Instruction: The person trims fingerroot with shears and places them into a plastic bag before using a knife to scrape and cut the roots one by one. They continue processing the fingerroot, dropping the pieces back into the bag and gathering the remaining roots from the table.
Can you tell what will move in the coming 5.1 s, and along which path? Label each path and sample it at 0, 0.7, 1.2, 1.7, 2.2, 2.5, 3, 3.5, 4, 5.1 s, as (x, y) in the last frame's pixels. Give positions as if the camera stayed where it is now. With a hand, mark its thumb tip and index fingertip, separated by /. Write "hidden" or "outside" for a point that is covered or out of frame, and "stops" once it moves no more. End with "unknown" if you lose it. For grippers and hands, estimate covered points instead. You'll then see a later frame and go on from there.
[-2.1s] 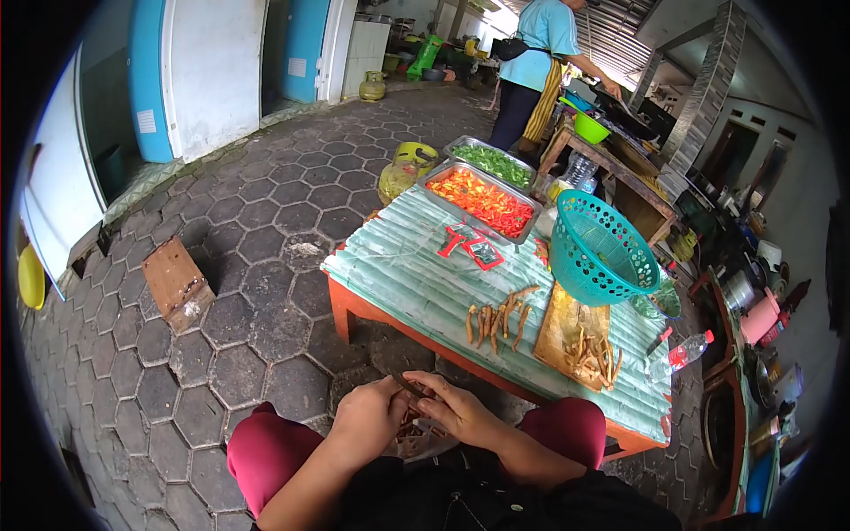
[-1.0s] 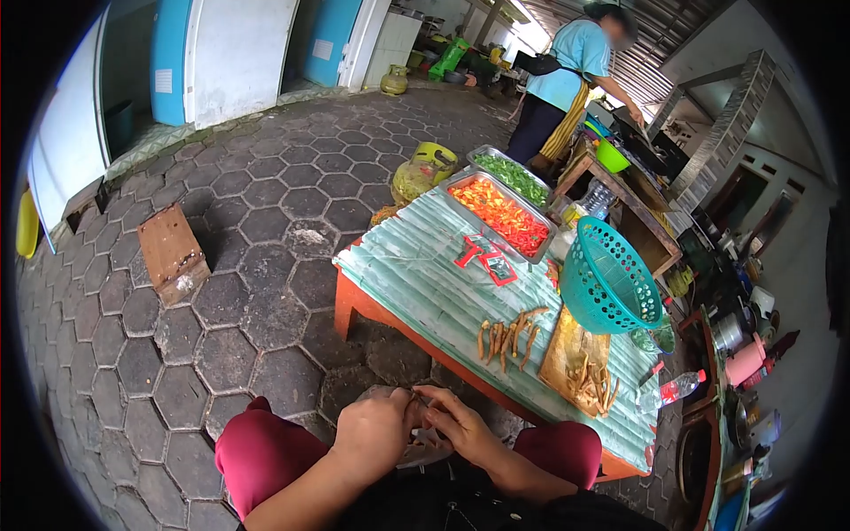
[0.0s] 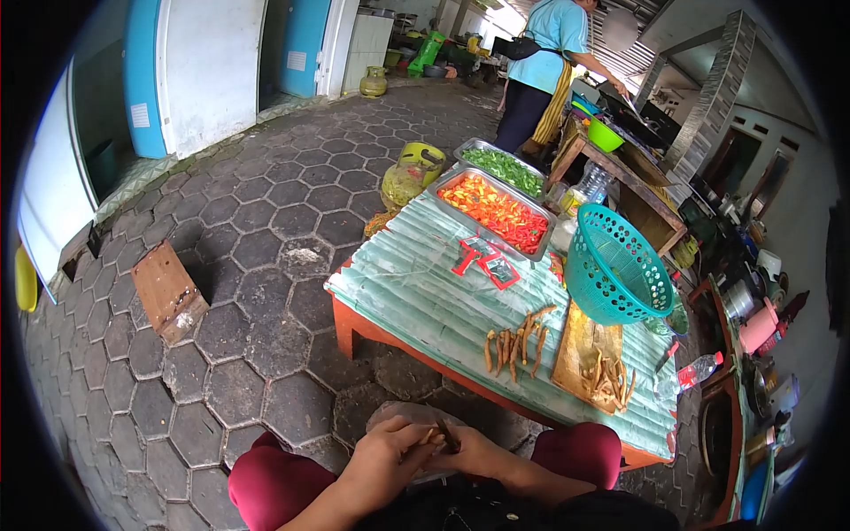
red-handled knife: (448, 435) (492, 421) (486, 430) (487, 419) (491, 420) (468, 419) (448, 423) (443, 425) (442, 431) (475, 434)
slender fingerroot: (432, 435) (446, 425) (433, 423) (415, 421) (435, 419) (431, 444) (428, 450) (426, 450) (423, 461) (396, 443)
left hand: (433, 449)/(437, 434) (418, 425)/(412, 404) (415, 421)/(426, 413) (414, 421)/(425, 419) (437, 427)/(441, 416) (433, 427)/(443, 417) (429, 424)/(441, 412) (430, 427)/(437, 415) (429, 432)/(432, 428) (397, 426)/(406, 417)
right hand: (424, 461)/(419, 439) (447, 435)/(447, 422) (446, 448)/(441, 422) (456, 428)/(452, 425) (464, 438)/(475, 393) (468, 440)/(466, 396) (454, 442)/(452, 402) (449, 442)/(452, 403) (447, 445)/(447, 415) (473, 436)/(452, 427)

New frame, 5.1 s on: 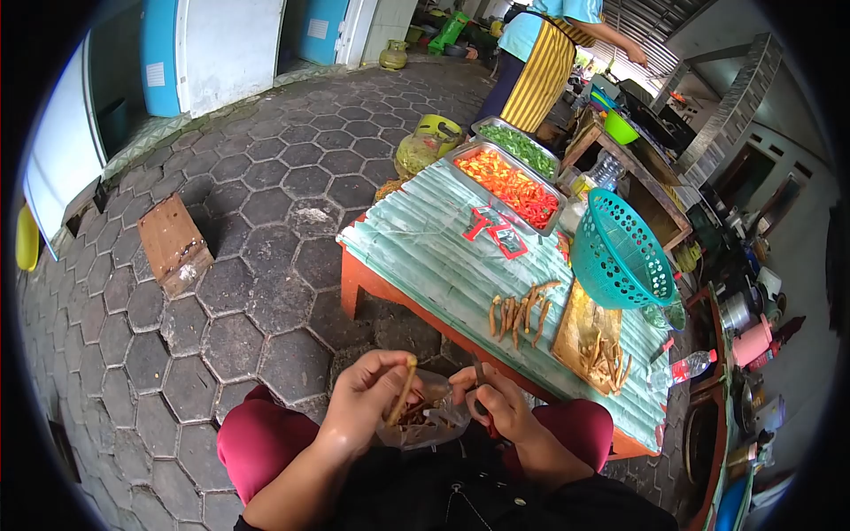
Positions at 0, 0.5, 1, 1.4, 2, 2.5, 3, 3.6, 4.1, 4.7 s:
red-handled knife: (481, 388) (477, 409) (467, 365) (460, 379) (456, 386) (449, 390) (456, 378) (462, 385) (471, 390) (497, 370)
slender fingerroot: (401, 390) (432, 404) (424, 382) (428, 390) (434, 398) (440, 421) (439, 415) (435, 400) (444, 410) (446, 415)
slender fingerroot: hidden hidden hidden hidden (469, 393) (455, 411) (468, 405) (467, 416) (461, 413) (532, 384)
left hand: (404, 372)/(414, 364) (439, 383)/(443, 371) (421, 352)/(433, 347) (426, 363)/(438, 353) (428, 367)/(441, 354) (445, 376)/(456, 364) (445, 376)/(454, 375) (446, 386)/(444, 396) (453, 388)/(452, 400) (462, 390)/(471, 398)
right hand: (479, 389)/(458, 380) (457, 417)/(468, 411) (470, 389)/(476, 351) (465, 403)/(467, 363) (464, 407)/(470, 367) (462, 410)/(470, 367) (464, 399)/(470, 361) (466, 402)/(467, 373) (468, 404)/(465, 383) (498, 381)/(488, 369)

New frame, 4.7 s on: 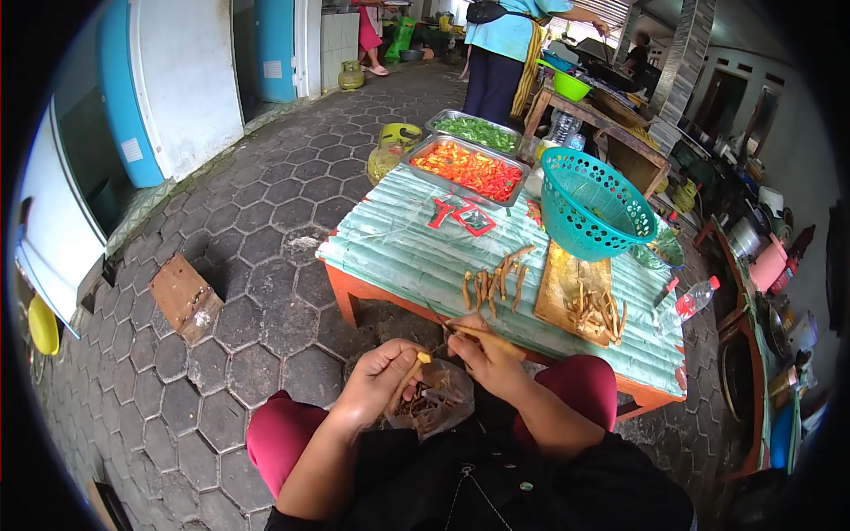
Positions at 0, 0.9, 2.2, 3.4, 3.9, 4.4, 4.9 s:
red-handled knife: (450, 332) (447, 316) (418, 344) stops
slender fingerroot: (406, 378) (394, 362) (393, 367) stops
slender fingerroot: (489, 340) (426, 366) (413, 383) (414, 388) (426, 360) (422, 361) (418, 360)
left hand: (414, 353)/(429, 361) (422, 353)/(428, 340) (418, 362)/(425, 359) stops
right hand: (452, 342)/(444, 333) (454, 338)/(451, 310) (432, 364)/(427, 329) (434, 363)/(431, 337) (438, 362)/(433, 339) (435, 364)/(429, 336) (434, 365)/(426, 334)

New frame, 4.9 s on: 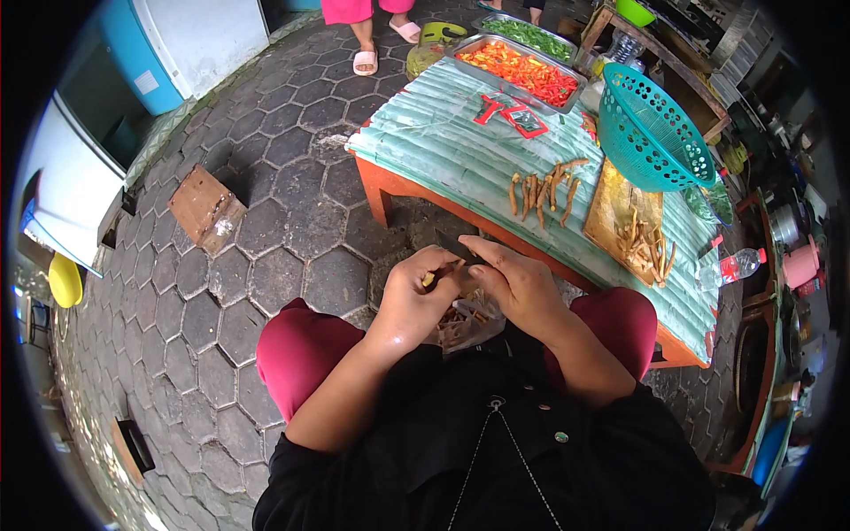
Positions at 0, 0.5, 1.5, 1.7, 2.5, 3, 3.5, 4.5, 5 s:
red-handled knife: (458, 250) (471, 251) (471, 270) (492, 238) (514, 227) (469, 233) (462, 236) (475, 242) (500, 274)
slender fingerroot: (428, 280) (420, 274) (475, 233) (487, 224) (469, 258) (451, 279) (446, 281) (447, 276) (447, 274)
slender fingerroot: (454, 267) (458, 260) (532, 183) (530, 190) stops
left hand: (458, 274)/(460, 271) (452, 276)/(462, 263) (550, 175)/(547, 160) (508, 210)/(521, 180) (477, 260)/(485, 239) (469, 248)/(474, 244) (464, 254)/(469, 253) (462, 242)/(468, 243) (465, 246)/(471, 239)
right hand: (475, 274)/(470, 236) (480, 270)/(469, 238) (486, 294)/(484, 264) (500, 261)/(499, 239) (490, 251)/(491, 246) (483, 264)/(483, 213) (480, 266)/(476, 216) (485, 255)/(473, 222) (491, 243)/(474, 230)

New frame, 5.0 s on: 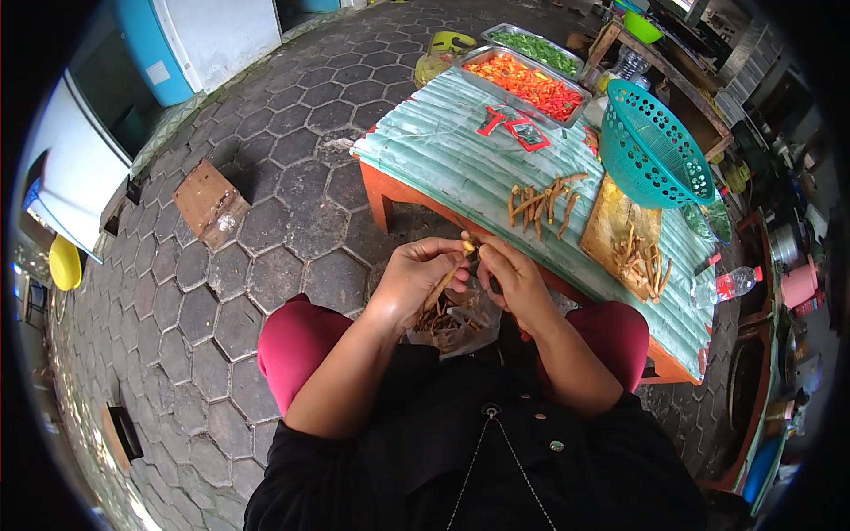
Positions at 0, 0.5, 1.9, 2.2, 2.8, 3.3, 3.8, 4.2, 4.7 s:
red-handled knife: (494, 283) (465, 255) (480, 241) (461, 247) (482, 249) (613, 250) (668, 268) (686, 282) (577, 306)
slender fingerroot: (442, 280) (435, 283) (433, 273) (427, 280) (425, 275) (477, 214) (536, 187) (528, 200) (528, 200)
fingerroot cluster: (643, 264) (643, 264) (643, 264) (643, 264) (643, 264) (643, 264) (644, 263) (674, 243) (507, 307)
left hand: (460, 254)/(467, 247) (455, 253)/(456, 258) (456, 249)/(460, 244) (450, 247)/(449, 254) (459, 247)/(461, 251) (518, 204)/(513, 196) (578, 199)/(570, 181) (545, 247)/(548, 236) (512, 278)/(540, 298)
right hand: (486, 252)/(471, 239) (476, 272)/(468, 237) (492, 259)/(490, 220) (476, 277)/(477, 232) (485, 262)/(489, 224) (611, 258)/(617, 240) (661, 284)/(665, 283) (679, 263)/(680, 266) (551, 303)/(557, 286)

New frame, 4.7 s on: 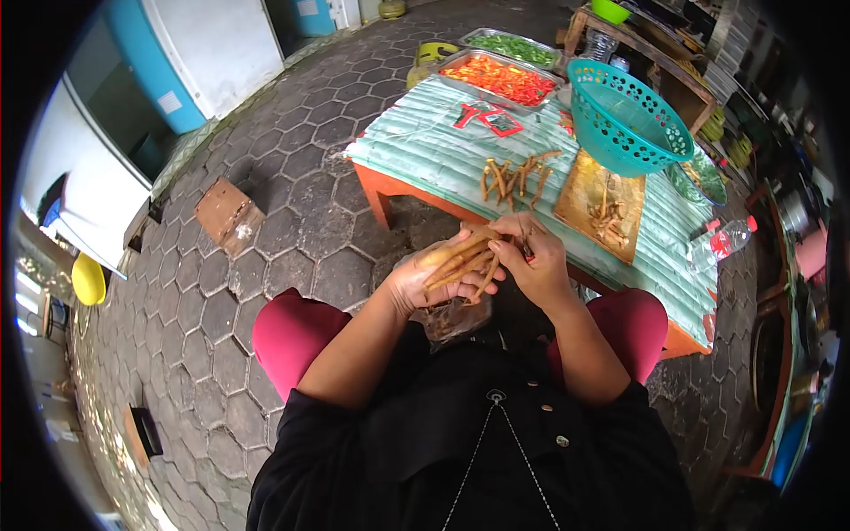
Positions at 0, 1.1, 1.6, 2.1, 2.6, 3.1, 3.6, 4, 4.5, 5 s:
red-handled knife: (523, 246) (453, 223) (476, 274) (477, 287) (471, 218) (529, 228) (480, 225) (506, 171) (541, 137) (518, 120)
fingerroot cluster: (465, 258) (432, 239) (426, 227) (432, 235) (435, 255) (438, 306) (430, 286) (435, 288) (428, 264) (420, 245)
short fingerroot piece: hidden hidden hidden hidden (432, 228) (511, 188) (517, 150) (522, 116) (525, 127) (528, 135)
left hand: (465, 230)/(499, 250) (427, 239)/(426, 225) (416, 213)/(418, 204) (423, 225)/(423, 216) (436, 227)/(437, 233) (442, 300)/(444, 306) (426, 281)/(422, 276) (435, 290)/(428, 276) (415, 266)/(418, 251) (412, 211)/(423, 200)
right hand: (498, 245)/(500, 228) (446, 239)/(449, 216) (451, 224)/(449, 198) (451, 226)/(442, 209) (445, 236)/(448, 238) (506, 186)/(518, 176) (462, 233)/(461, 213) (519, 192)/(519, 173) (534, 130)/(531, 125) (532, 144)/(526, 133)

